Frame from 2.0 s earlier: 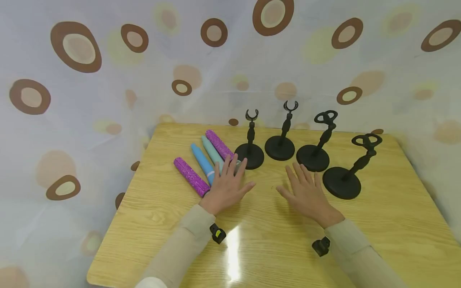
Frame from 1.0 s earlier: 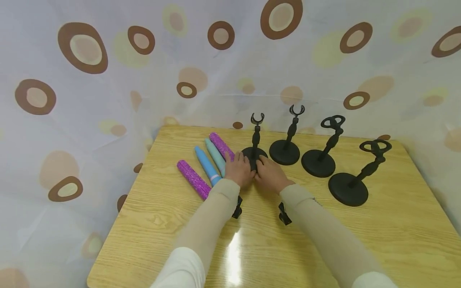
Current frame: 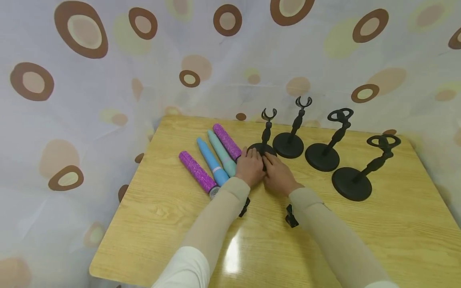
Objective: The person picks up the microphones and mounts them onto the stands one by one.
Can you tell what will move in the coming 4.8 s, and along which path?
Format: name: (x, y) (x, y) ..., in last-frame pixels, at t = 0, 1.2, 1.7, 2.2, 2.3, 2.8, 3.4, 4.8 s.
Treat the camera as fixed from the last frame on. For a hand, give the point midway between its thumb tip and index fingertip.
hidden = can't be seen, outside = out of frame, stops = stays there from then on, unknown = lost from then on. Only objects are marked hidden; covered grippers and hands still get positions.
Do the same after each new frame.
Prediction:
black microphone stand with U-shaped clip: (264, 142) (276, 164) (278, 171) (278, 178) (278, 179) (278, 182) (278, 182) (279, 185)
purple glitter microphone: (200, 174) (200, 174) (200, 174) (200, 174) (200, 174) (200, 174) (204, 178) (214, 174)
left hand: (266, 160) (274, 179) (275, 188) (274, 196) (275, 195) (265, 200) (207, 176) (221, 171)
right hand: (268, 163) (276, 182) (279, 190) (279, 193) (279, 194) (276, 196) (276, 197) (277, 201)

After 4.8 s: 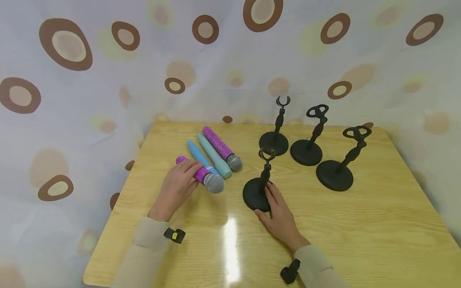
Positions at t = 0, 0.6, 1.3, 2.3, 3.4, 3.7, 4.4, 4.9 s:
purple glitter microphone: (202, 174) (218, 161) (252, 141) (273, 145) (270, 147) (273, 147) stops
left hand: (208, 171) (228, 160) (261, 139) (279, 143) (277, 148) (268, 147) (275, 147) (274, 148)
right hand: (265, 196) (265, 196) (264, 196) (270, 184) (271, 156) stops

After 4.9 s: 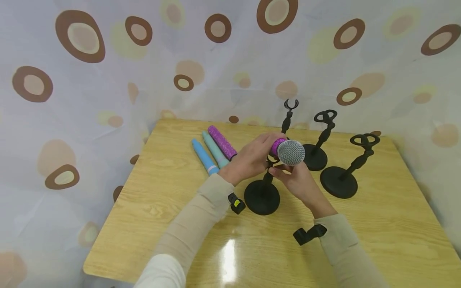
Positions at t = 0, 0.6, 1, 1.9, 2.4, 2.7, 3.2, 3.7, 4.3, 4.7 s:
left hand: (280, 150) (280, 151) (281, 152) (282, 153) (280, 152) (282, 155) (284, 154) (279, 153) (270, 163) (279, 174)
right hand: (276, 160) (276, 159) (275, 160) (276, 161) (277, 162) (278, 159) (279, 159) (273, 171) (272, 174) (267, 184)

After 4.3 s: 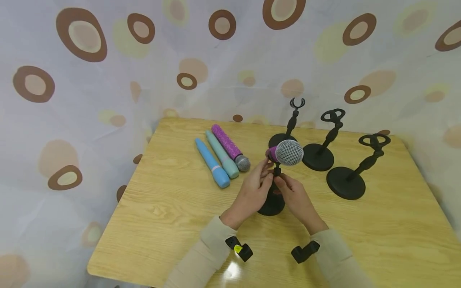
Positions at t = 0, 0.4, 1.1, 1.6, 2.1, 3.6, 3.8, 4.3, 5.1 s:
purple glitter microphone: (282, 153) (283, 154) (283, 152) (283, 153) (286, 152) (286, 135) (287, 135) (288, 134) (291, 134)
left hand: (276, 164) (285, 175) (287, 175) (286, 176) (287, 175) (289, 163) (288, 164) (294, 161) (293, 159)
right hand: (277, 175) (272, 185) (273, 187) (272, 187) (273, 187) (272, 187) (273, 188) (272, 187) (272, 179)

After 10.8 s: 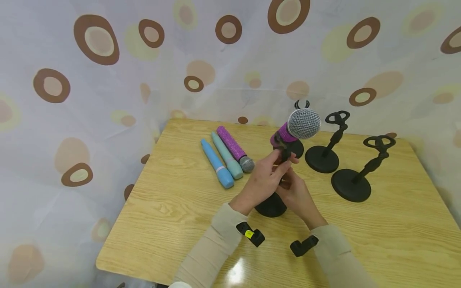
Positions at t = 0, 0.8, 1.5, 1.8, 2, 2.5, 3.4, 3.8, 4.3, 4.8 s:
black microphone stand with U-shaped clip: (278, 180) (277, 179) (276, 179) (276, 180) (276, 180) (277, 179) (277, 179) (277, 176) (278, 164) (277, 153)
purple glitter microphone: (293, 130) (293, 130) (293, 128) (294, 129) (294, 129) (293, 130) (293, 129) (294, 123) (295, 111) (292, 99)
left hand: (295, 159) (287, 178) (287, 182) (287, 182) (287, 182) (286, 182) (270, 196) (271, 197) (274, 186) (274, 176)
right hand: (277, 173) (275, 183) (274, 181) (274, 182) (274, 182) (275, 181) (276, 201) (276, 201) (277, 187) (276, 177)

